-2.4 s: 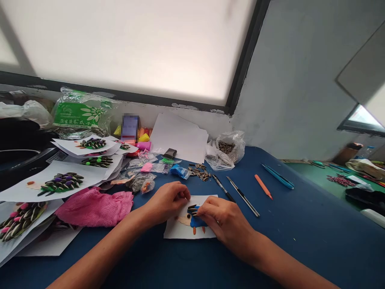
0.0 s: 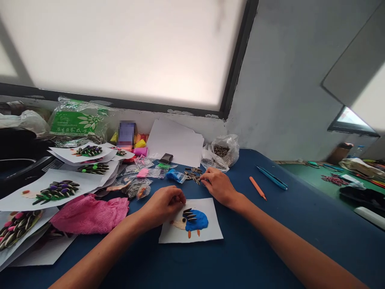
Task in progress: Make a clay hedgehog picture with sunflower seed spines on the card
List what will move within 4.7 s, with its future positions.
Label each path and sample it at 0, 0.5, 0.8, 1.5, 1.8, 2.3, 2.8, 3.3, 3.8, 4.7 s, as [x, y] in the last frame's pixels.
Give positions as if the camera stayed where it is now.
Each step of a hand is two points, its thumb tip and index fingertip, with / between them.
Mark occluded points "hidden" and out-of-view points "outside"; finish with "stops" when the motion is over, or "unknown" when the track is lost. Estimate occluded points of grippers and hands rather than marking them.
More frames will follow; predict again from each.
striped sunflower seed: hidden hidden [201, 184] [192, 223] [191, 222] [191, 222] [190, 223] [191, 223] [191, 223] hidden
left hand: [182, 203]/[184, 206] [181, 202]/[184, 206] [181, 203]/[184, 206] [172, 212]/[185, 203] [174, 215]/[184, 204] [173, 215]/[183, 204] [169, 213]/[184, 204] stops
right hand: [202, 180]/[199, 181] [196, 177]/[193, 178] [206, 184]/[201, 185] [197, 221]/[193, 226] [197, 221]/[194, 231] [197, 221]/[195, 229] [198, 221]/[195, 230] [207, 195]/[206, 200] [197, 178]/[198, 180] [197, 224]/[192, 232]

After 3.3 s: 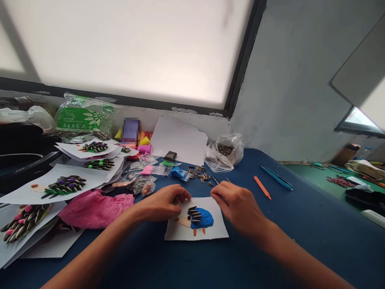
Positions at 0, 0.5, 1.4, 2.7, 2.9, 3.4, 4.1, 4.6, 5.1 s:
striped sunflower seed: hidden hidden hidden hidden hidden hidden hidden [208, 191] [201, 206]
left hand: [173, 210]/[189, 202] [173, 211]/[190, 202] [174, 210]/[189, 202] [173, 209]/[190, 202] [173, 210]/[190, 202] [179, 202]/[189, 201] [184, 194]/[190, 196] [188, 192]/[192, 196] [189, 196]/[193, 199]
right hand: [212, 193]/[211, 199] [201, 177]/[202, 179] [203, 223]/[198, 230] [201, 223]/[199, 234] [200, 222]/[199, 233] [216, 188]/[214, 194] [213, 181]/[209, 184] [211, 191]/[207, 193] [207, 206]/[200, 207]

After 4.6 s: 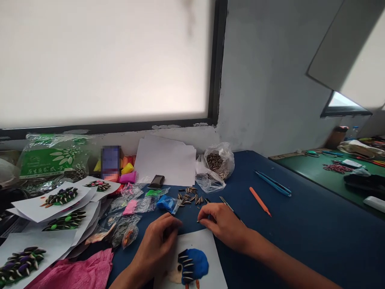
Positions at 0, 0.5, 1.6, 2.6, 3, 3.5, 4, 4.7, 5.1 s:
striped sunflower seed: [198, 222] [191, 246] hidden hidden hidden hidden hidden hidden hidden
left hand: [176, 229]/[182, 231] [177, 234]/[183, 236] [174, 225]/[180, 215] [180, 236]/[184, 239] [182, 235]/[184, 242] [180, 234]/[185, 239] [179, 234]/[184, 238] [177, 238]/[184, 238] [165, 251]/[183, 243]
right hand: [202, 221]/[197, 225] [198, 244]/[190, 248] [187, 203]/[185, 204] [200, 243]/[193, 249] [198, 238]/[189, 246] [197, 239]/[191, 244] [197, 238]/[191, 239] [196, 242]/[191, 249] [192, 241]/[187, 247]

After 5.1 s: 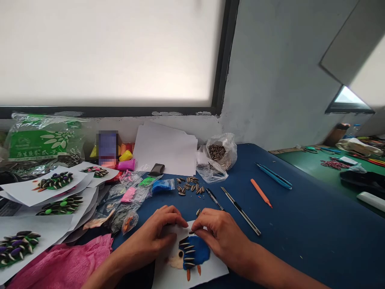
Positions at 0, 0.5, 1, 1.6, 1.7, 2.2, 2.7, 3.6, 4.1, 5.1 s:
striped sunflower seed: [199, 212] [199, 212] [199, 212] hidden hidden hidden [200, 215] [189, 238] [188, 238] hidden
left hand: [167, 238]/[186, 231] [167, 239]/[187, 233] [167, 239]/[187, 240] [167, 240]/[187, 235] stops
right hand: [195, 229]/[189, 234] [194, 233]/[187, 237] [192, 233]/[188, 243] [194, 233]/[189, 237] [199, 222]/[193, 227] [200, 211]/[196, 216] [202, 215]/[199, 219] [193, 237]/[192, 247] [194, 239]/[195, 249] [185, 196]/[182, 198]

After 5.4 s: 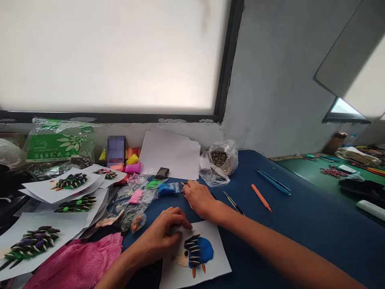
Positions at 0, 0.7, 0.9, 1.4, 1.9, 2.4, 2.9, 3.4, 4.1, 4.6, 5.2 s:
left hand: [173, 238]/[192, 233] [175, 236]/[191, 232] [174, 238]/[191, 232] [174, 238]/[192, 234] [172, 238]/[194, 237] [174, 236]/[193, 232] [174, 235]/[191, 230] [180, 221]/[182, 221] [182, 219]/[181, 222] stops
right hand: [187, 193]/[184, 194] [206, 238]/[201, 240] [207, 236]/[201, 240] [203, 237]/[198, 240] [203, 236]/[200, 243] [209, 224]/[206, 230] [205, 198]/[202, 200] [200, 192]/[197, 193] [208, 241]/[200, 245] [203, 240]/[199, 245] [202, 237]/[201, 246]

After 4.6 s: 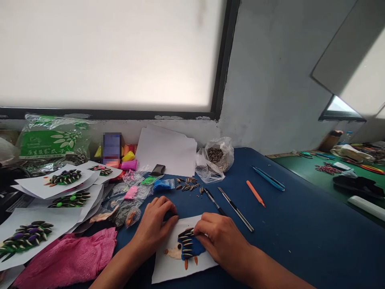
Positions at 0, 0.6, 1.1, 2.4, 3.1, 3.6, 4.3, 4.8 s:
white card with blue clay hedgehog: [185, 247] [185, 247] [185, 247] [180, 232] stops
striped sunflower seed: hidden hidden hidden hidden hidden hidden [202, 205] [188, 220]
left hand: [176, 214]/[176, 217] [176, 214]/[177, 218] [176, 214]/[176, 217] [167, 208]/[170, 213] [170, 209]/[179, 207] stops
right hand: [197, 234]/[193, 238] [196, 231]/[194, 239] [202, 219]/[201, 223] [204, 190]/[201, 191] [204, 187]/[201, 189] [207, 202]/[204, 208] [208, 202]/[203, 207] [192, 221]/[186, 225]

